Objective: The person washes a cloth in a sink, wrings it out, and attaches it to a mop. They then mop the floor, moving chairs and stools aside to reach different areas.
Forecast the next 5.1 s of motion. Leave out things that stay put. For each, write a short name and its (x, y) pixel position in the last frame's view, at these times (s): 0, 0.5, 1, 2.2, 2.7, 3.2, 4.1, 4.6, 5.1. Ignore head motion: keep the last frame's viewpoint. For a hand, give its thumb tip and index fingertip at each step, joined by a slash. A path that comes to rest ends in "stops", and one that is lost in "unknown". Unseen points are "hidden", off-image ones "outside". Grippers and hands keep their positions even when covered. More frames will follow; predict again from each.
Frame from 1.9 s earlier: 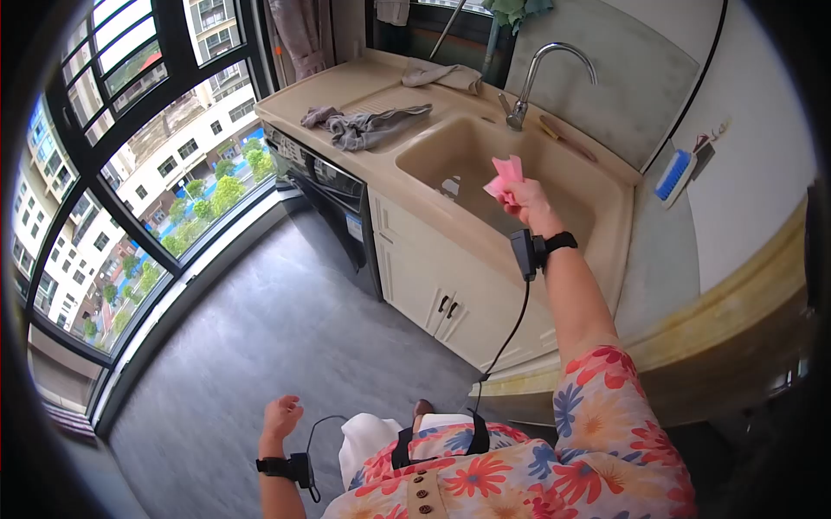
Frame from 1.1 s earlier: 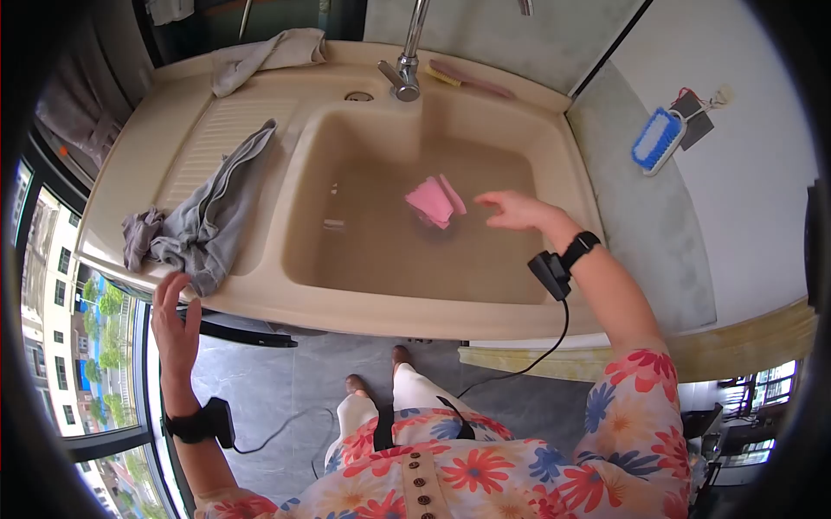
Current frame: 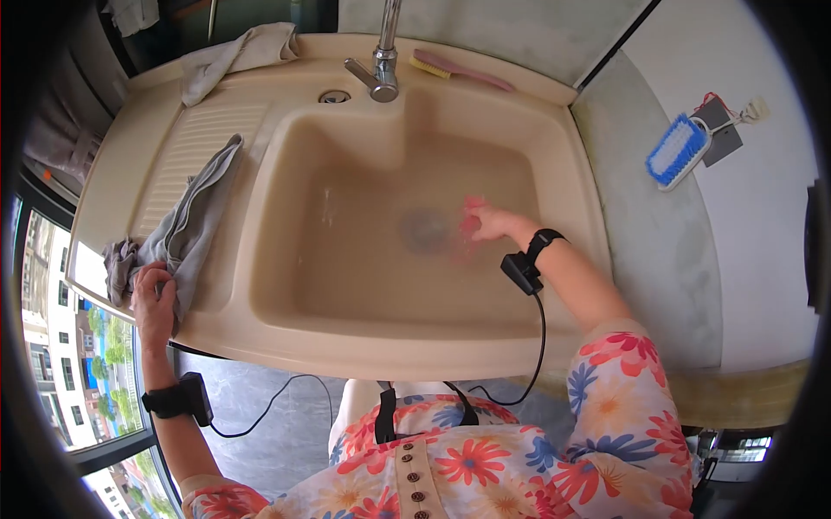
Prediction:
pink cloth: (471, 221) (506, 170) (506, 170) (506, 170) (506, 170) (506, 170) hidden hidden hidden
large gray cloth: (188, 231) (294, 208) (402, 210) (439, 216) (451, 221) (459, 216) (505, 215) (494, 213) (506, 219)
small mauve rag: (119, 267) (119, 267) (119, 267) (152, 211) (213, 197) (200, 169) outside outside (432, 17)
left hand: (169, 286)/(167, 279) (269, 233)/(268, 232) (328, 272)/(334, 240) (118, 200)/(129, 195) (172, 170)/(180, 150) (174, 127)/(181, 127) outside outside (356, 162)/(378, 122)
right hand: (472, 238)/(462, 216) (389, 198)/(372, 172) (489, 186)/(480, 164) (460, 243)/(460, 234) (477, 257)/(470, 251) (494, 224)/(486, 218) (529, 220)/(511, 208) (511, 223)/(502, 210) (535, 174)/(527, 171)

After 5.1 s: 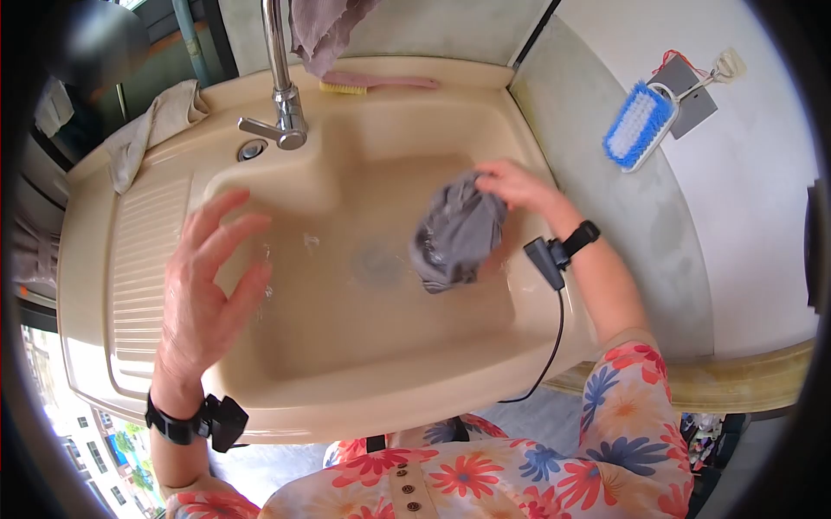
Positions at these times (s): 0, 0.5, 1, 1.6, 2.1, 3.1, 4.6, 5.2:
large gray cloth: (458, 232) (432, 235) (387, 266) (351, 308) (331, 322) (345, 256) (344, 223) (356, 279)
left hand: (254, 274)/(260, 224) (265, 360)/(266, 331) (325, 346)/(328, 315) (335, 294)/(335, 286) (327, 288)/(334, 269) (280, 213)/(289, 203) (330, 185)/(339, 169) (299, 269)/(302, 260)
right hand: (476, 184)/(469, 180) (481, 257)/(479, 248) (427, 257)/(406, 257) (408, 263)/(388, 259) (353, 305)/(348, 284) (447, 182)/(436, 182) (369, 282)/(350, 234) (404, 261)/(410, 232)

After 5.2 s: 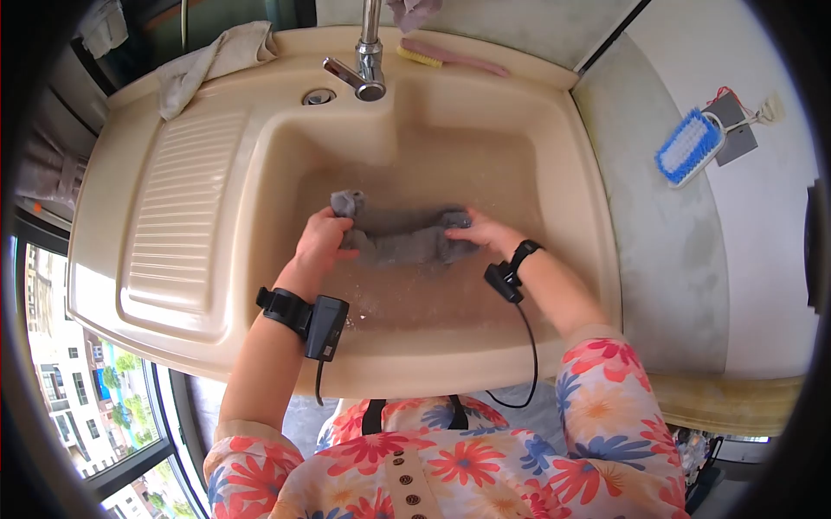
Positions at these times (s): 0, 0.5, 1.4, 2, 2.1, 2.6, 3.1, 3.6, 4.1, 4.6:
large gray cloth: (403, 241) (380, 230) (394, 232) (402, 222) (392, 222) (394, 229) (399, 221) (436, 213) (506, 162) (524, 146)
left hand: (351, 219)/(353, 212) (357, 207)/(374, 208) (351, 208)/(350, 207) (365, 207)/(348, 205) (367, 199)/(360, 207) (366, 211)/(369, 198) (382, 201)/(383, 211) (389, 213)/(390, 207) stops
right hand: (450, 234)/(459, 208) (376, 216)/(370, 204) (425, 226)/(427, 207) (437, 240)/(427, 224) (416, 231)/(399, 212) (428, 242)/(420, 224) (414, 231)/(402, 207) (468, 208)/(462, 193) (521, 136)/(537, 139) (545, 125)/(555, 121)

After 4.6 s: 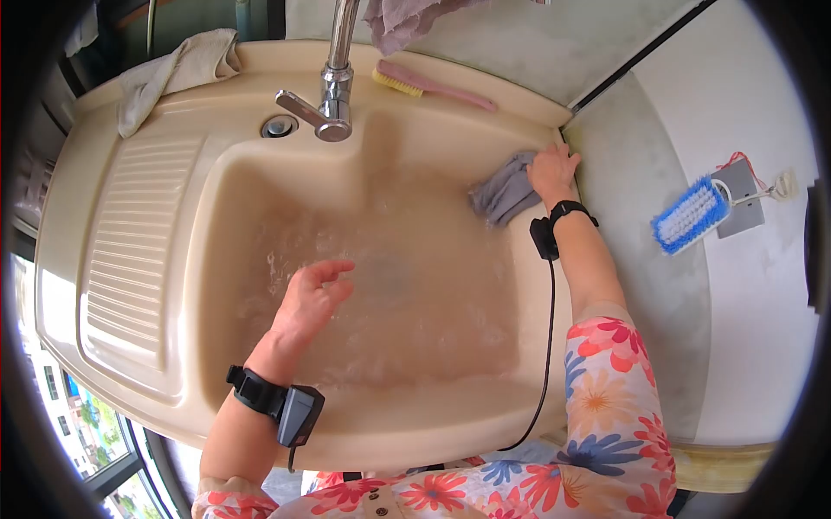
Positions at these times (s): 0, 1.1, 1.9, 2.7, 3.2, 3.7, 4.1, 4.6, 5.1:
large gray cloth: (505, 189) (488, 313) (441, 323) (441, 331) (419, 331) (440, 355) (440, 341) (442, 360) (429, 357)
left hand: (347, 288)/(348, 269) (390, 312)/(395, 293) (389, 290)/(409, 290) (395, 310)/(435, 293) (449, 371)/(446, 327) (438, 392)/(430, 347) (457, 353)/(433, 301) (440, 368)/(442, 338) (395, 291)/(432, 281)
right hand: (531, 168)/(543, 164) (505, 316)/(508, 296) (503, 330)/(486, 303) (484, 292)/(426, 264) (397, 314)/(412, 271) (420, 332)/(427, 319) (472, 309)/(459, 302) (426, 322)/(406, 331) (472, 419)/(486, 364)

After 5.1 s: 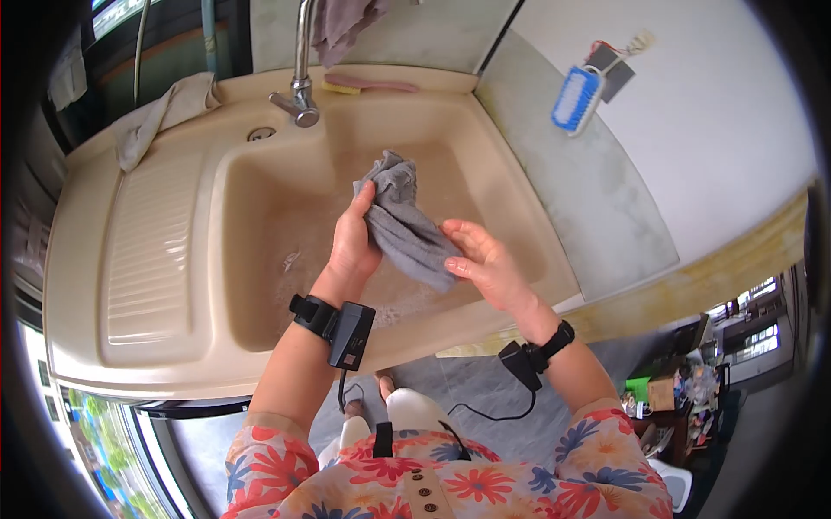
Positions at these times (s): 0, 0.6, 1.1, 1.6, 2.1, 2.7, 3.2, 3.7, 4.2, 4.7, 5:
large gray cloth: (404, 224) (603, 359) (656, 391) (653, 379) (669, 366) (677, 363) (674, 365) (658, 368) (662, 361) stops
left hand: (368, 181)/(392, 176) (493, 385)/(515, 354) (651, 389)/(654, 373) (662, 353)/(662, 349) (659, 372)/(661, 365) (674, 380)/(678, 375) (673, 366)/(670, 366) (661, 339)/(663, 337) (654, 327)/(656, 324) (654, 325)/(656, 324) (633, 368)/(639, 345)
right hand: (451, 259)/(448, 223) (647, 358)/(642, 346) (669, 395)/(662, 388) (669, 380)/(663, 371) (679, 367)/(674, 362) (684, 362)/(680, 357) (683, 362)/(673, 362) (675, 365)/(669, 365) (685, 374)/(680, 373) (688, 360)/(683, 358) (680, 345)/(672, 345)

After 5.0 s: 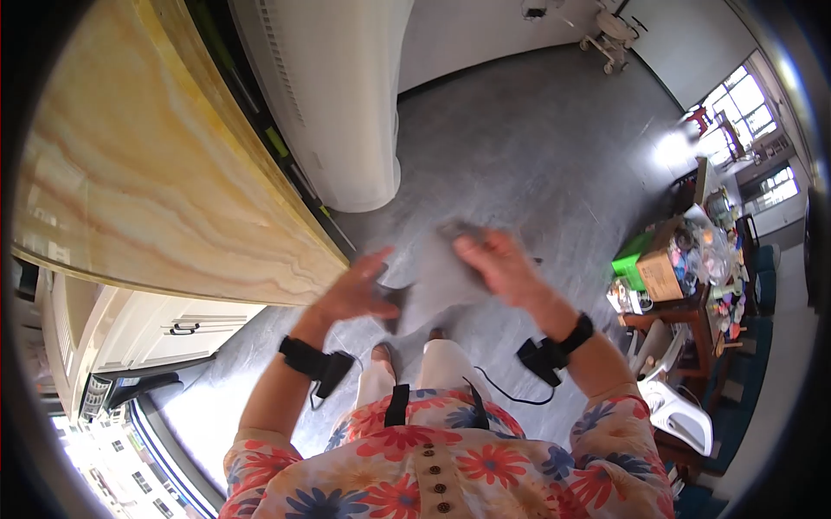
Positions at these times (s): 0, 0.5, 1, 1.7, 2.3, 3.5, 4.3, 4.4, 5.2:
large gray cloth: (435, 276) (369, 210) (324, 281) (337, 313) (346, 335) (608, 204) (636, 104) (633, 106) (598, 195)
mop with lime-green handle: (278, 144) (278, 144) (278, 144) (252, 104) (259, 107) (501, 187) (466, 145) (470, 150) (570, 246)
left hand: (392, 304)/(390, 255) (345, 271)/(342, 272) (319, 284)/(330, 295) (336, 331)/(338, 331) (326, 345)/(334, 351) (597, 208)/(590, 195) (633, 70)/(629, 64) (631, 74)/(627, 69) (580, 193)/(585, 184)
right hand: (460, 242)/(443, 245) (365, 142)/(358, 159) (251, 109)/(253, 116) (228, 76)/(232, 66) (236, 81)/(242, 76) (528, 172)/(519, 166) (560, 189)/(547, 180) (559, 189)/(546, 180) (575, 211)/(564, 206)

